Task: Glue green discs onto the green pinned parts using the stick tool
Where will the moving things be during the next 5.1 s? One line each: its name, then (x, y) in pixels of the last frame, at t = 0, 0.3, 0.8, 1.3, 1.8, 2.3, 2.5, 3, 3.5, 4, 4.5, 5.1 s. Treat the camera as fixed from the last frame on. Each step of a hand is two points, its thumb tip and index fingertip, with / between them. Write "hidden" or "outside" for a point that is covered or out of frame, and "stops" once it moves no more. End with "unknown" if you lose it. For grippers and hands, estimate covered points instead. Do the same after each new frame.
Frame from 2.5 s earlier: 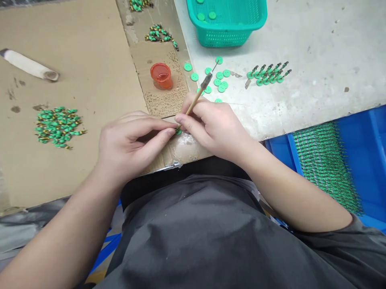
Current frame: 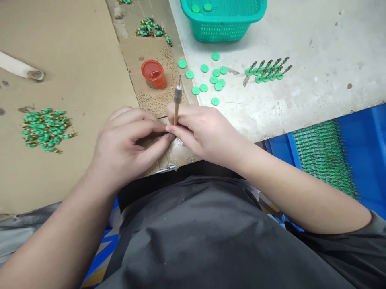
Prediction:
wooden stick tool with needle tip: (177, 104) (198, 103) (204, 113) (199, 111) (189, 105) (242, 120) (238, 125) (233, 129) (275, 140) (293, 146) (312, 143) (290, 123)
green disc: (175, 133) (174, 133) (175, 134) (175, 134) (175, 134) (175, 134) (158, 129) hidden (235, 89) (247, 81) (256, 74) hidden
green and gold pinned part: (171, 133) (171, 133) (172, 134) (170, 136) (164, 131) (156, 126) (152, 124) hidden (236, 79) (249, 70) (258, 64) hidden
green disc: (215, 101) (215, 101) (215, 101) (215, 101) (215, 101) (215, 101) (215, 101) (215, 101) (215, 101) (215, 101) (215, 101) (218, 120)
left hand: (169, 133)/(166, 136) (167, 133)/(169, 135) (169, 134)/(168, 137) (168, 133)/(167, 139) (168, 134)/(167, 139) (172, 139)/(173, 134) (148, 124)/(156, 124) unknown
right hand: (164, 126)/(169, 139) (170, 125)/(179, 137) (169, 132)/(178, 142) (168, 131)/(175, 142) (167, 129)/(176, 139) (206, 129)/(211, 138) (207, 132)/(209, 140) (205, 135)/(204, 146) (249, 145)/(244, 154) (275, 146)/(269, 155) (291, 143)/(280, 148) (274, 151)/(258, 144)

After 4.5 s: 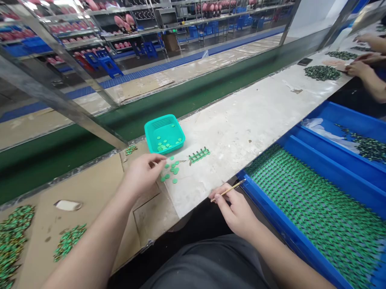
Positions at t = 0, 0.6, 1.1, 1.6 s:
wooden stick tool with needle tip: (229, 190) (195, 191) (167, 212) (163, 197)
green disc: (175, 181) (180, 194) (146, 216) (146, 216)
left hand: (167, 163)/(169, 164) (172, 199)/(175, 198) (136, 222)/(146, 219) (139, 237)/(148, 223)
right hand: (215, 196)/(213, 201) (192, 210)/(186, 208) (158, 218)/(157, 219) (154, 202)/(152, 207)

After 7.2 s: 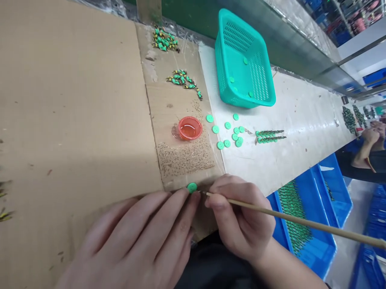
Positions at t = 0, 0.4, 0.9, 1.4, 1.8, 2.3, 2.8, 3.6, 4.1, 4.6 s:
wooden stick tool with needle tip: (277, 214) (268, 210) (270, 204) (272, 172) (265, 173) (281, 228) (266, 225) outside outside (261, 203)
green and gold pinned part: hidden hidden hidden hidden hidden hidden hidden hidden outside (200, 197)
right hand: (212, 201)/(211, 208) (205, 199)/(207, 206) (210, 198)/(210, 203) (241, 174)/(238, 183) (254, 175)/(242, 180) (264, 208)/(248, 205) (247, 217)/(227, 201) (253, 285)/(233, 272) unknown

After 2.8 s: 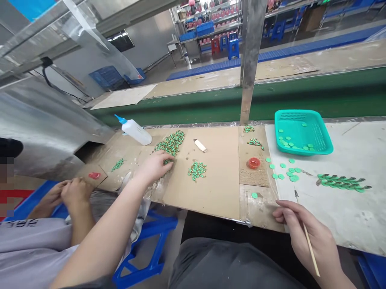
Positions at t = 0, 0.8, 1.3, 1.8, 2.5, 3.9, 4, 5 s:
wooden stick tool with needle tip: (305, 230) (297, 241) (305, 237) (295, 206) (308, 199) (294, 196) (287, 190) (272, 185)
green and gold pinned part: hidden (209, 170) (263, 210) (255, 189) (255, 189) (260, 189) (260, 190) hidden
left hand: (172, 163)/(172, 161) (209, 167)/(202, 171) (263, 208)/(257, 210) (252, 186)/(251, 189) (252, 187)/(251, 190) (258, 190)/(258, 192) stops
right hand: (282, 209)/(276, 205) (265, 207)/(260, 204) (264, 211)/(265, 221) (285, 215)/(282, 176) (297, 204)/(287, 183) (282, 199)/(278, 203) (274, 194)/(272, 200) (264, 188)/(260, 191)

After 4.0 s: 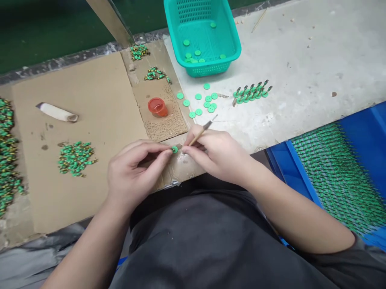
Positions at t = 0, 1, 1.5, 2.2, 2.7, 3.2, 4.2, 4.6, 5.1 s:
wooden stick tool with needle tip: (198, 135) (180, 137) (164, 143) (198, 128) (191, 130) (172, 119) (201, 123) (196, 131) (182, 139)
green disc: (175, 149) hidden hidden (181, 151) stops
green and gold pinned part: (172, 149) hidden hidden (176, 152) (177, 152) stops
left hand: (170, 151)/(170, 153) (168, 151)/(169, 154) (166, 152)/(168, 155) (174, 154)/(178, 152) (175, 153)/(175, 153) (174, 153)/(174, 154) (178, 152)/(179, 149) (178, 152)/(177, 153) (176, 152)/(175, 156)
right hand: (183, 147)/(186, 155) (168, 146)/(168, 152) (166, 147)/(165, 153) (178, 143)/(183, 153) (174, 144)/(175, 152) (165, 143)/(181, 151) (182, 142)/(187, 152) (179, 145)/(179, 155) (174, 148)/(171, 152)

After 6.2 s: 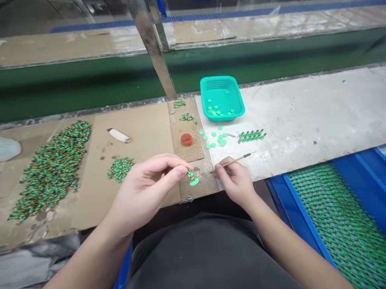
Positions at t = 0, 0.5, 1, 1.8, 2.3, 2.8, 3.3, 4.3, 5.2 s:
wooden stick tool with needle tip: (233, 161) (230, 164) (228, 163) (240, 164) (228, 162) (226, 165) (218, 166) (275, 180) (310, 172)
green disc: (194, 182) (189, 186) (195, 172) (208, 172) (210, 172) (209, 174) (215, 168) (228, 155) hidden
green and gold pinned part: (190, 174) (187, 179) (192, 167) (206, 172) (208, 171) (208, 172) (214, 165) (226, 152) hidden
left hand: (184, 167)/(190, 177) (178, 167)/(178, 184) (190, 158)/(186, 170) (203, 175)/(204, 170) (206, 173)/(208, 171) (207, 173)/(207, 173) (207, 173)/(207, 175) (225, 154)/(222, 156) (275, 138)/(275, 142)
right hand: (216, 166)/(217, 173) (215, 166)/(215, 175) (215, 166)/(215, 175) (223, 169)/(225, 178) (214, 170)/(215, 177) (211, 173)/(211, 177) (208, 173)/(209, 178) (257, 181)/(255, 187) (292, 170)/(287, 174)

